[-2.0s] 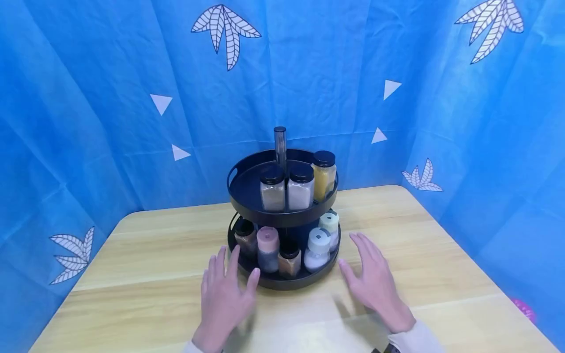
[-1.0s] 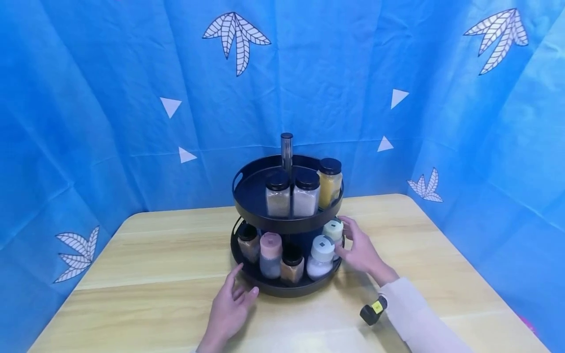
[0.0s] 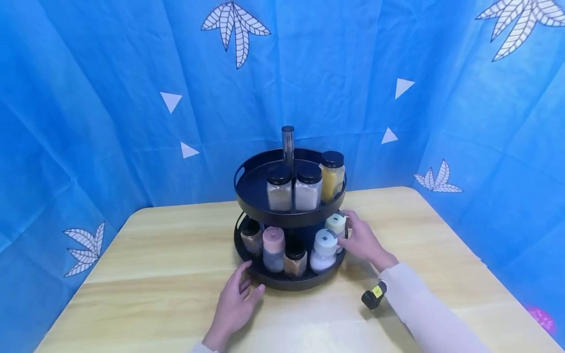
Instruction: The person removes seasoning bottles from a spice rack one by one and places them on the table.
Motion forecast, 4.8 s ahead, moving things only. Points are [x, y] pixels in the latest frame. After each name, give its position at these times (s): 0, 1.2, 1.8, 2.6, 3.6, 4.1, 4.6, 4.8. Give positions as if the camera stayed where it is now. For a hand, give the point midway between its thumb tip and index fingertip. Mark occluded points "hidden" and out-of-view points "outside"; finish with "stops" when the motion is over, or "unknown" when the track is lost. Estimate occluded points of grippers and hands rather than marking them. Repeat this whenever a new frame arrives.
white seasoning shaker with pale green lid: [335, 230] [336, 228] [338, 227] [339, 223] [343, 219] [346, 217] [350, 216] [351, 216]
right hand: [335, 227] [336, 222] [334, 219] [336, 213] [340, 209] [344, 208] [349, 207] [351, 207]

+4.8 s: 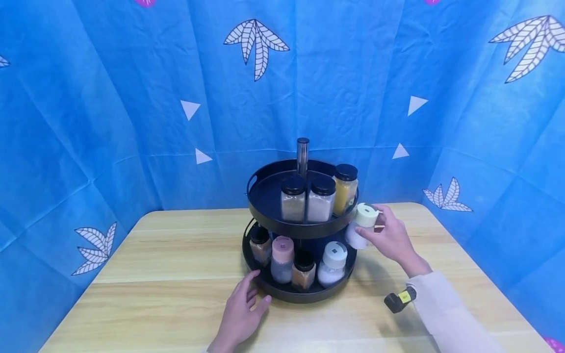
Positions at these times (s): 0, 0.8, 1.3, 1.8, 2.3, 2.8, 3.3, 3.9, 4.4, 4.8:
white seasoning shaker with pale green lid: [361, 227] [369, 223] [372, 223] [375, 225] [378, 230] [376, 235] [375, 240] [374, 243] stops
right hand: [360, 217] [368, 213] [372, 213] [375, 215] [378, 222] [377, 226] [376, 231] [374, 235] stops

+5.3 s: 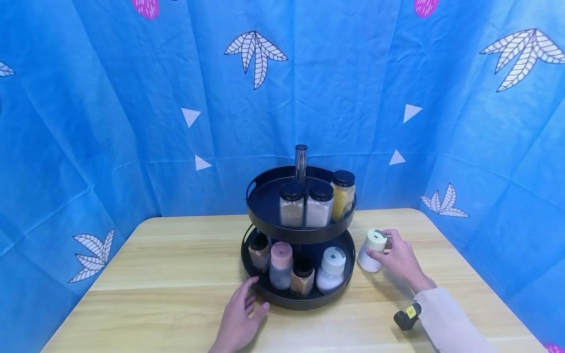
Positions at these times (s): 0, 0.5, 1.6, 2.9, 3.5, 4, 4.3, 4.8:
right hand: [372, 242] [372, 242] [372, 232] [328, 264] stops

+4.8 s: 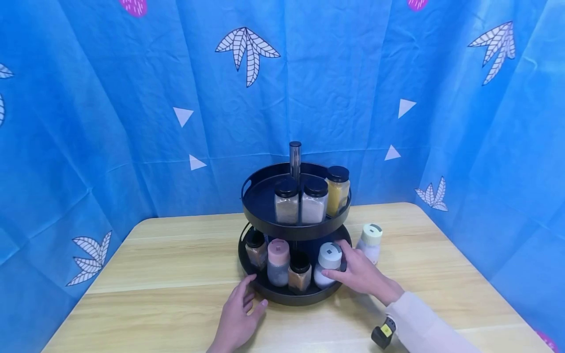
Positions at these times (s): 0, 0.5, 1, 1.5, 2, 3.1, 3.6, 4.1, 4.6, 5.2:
white seasoning shaker with pale blue lid: [328, 265] [328, 265] [329, 263] [329, 262] [331, 259] [335, 254] [340, 250] [344, 249] [350, 247] [356, 245]
right hand: [323, 259] [323, 257] [324, 256] [325, 255] [326, 253] [331, 244] [336, 241] [340, 241] [346, 240] [352, 238]

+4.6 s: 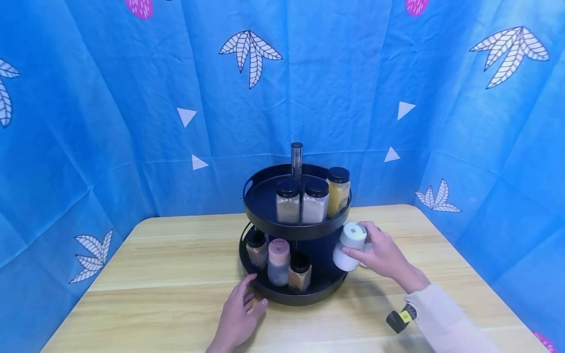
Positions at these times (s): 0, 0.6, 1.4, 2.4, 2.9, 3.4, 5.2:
white seasoning shaker with pale blue lid: [350, 247] [356, 245] [363, 248] [369, 252] [371, 256] [370, 260] [369, 265]
right hand: [346, 240] [352, 239] [360, 240] [366, 243] [367, 247] [368, 251] [365, 256]

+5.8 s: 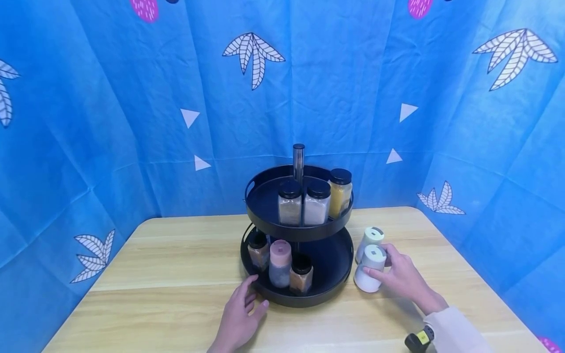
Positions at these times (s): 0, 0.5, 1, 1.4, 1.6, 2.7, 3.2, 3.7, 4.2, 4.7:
right hand: [367, 260] [368, 259] [369, 250] [356, 247] [346, 247] [304, 260] [297, 269] [295, 272] [297, 267] [298, 259]

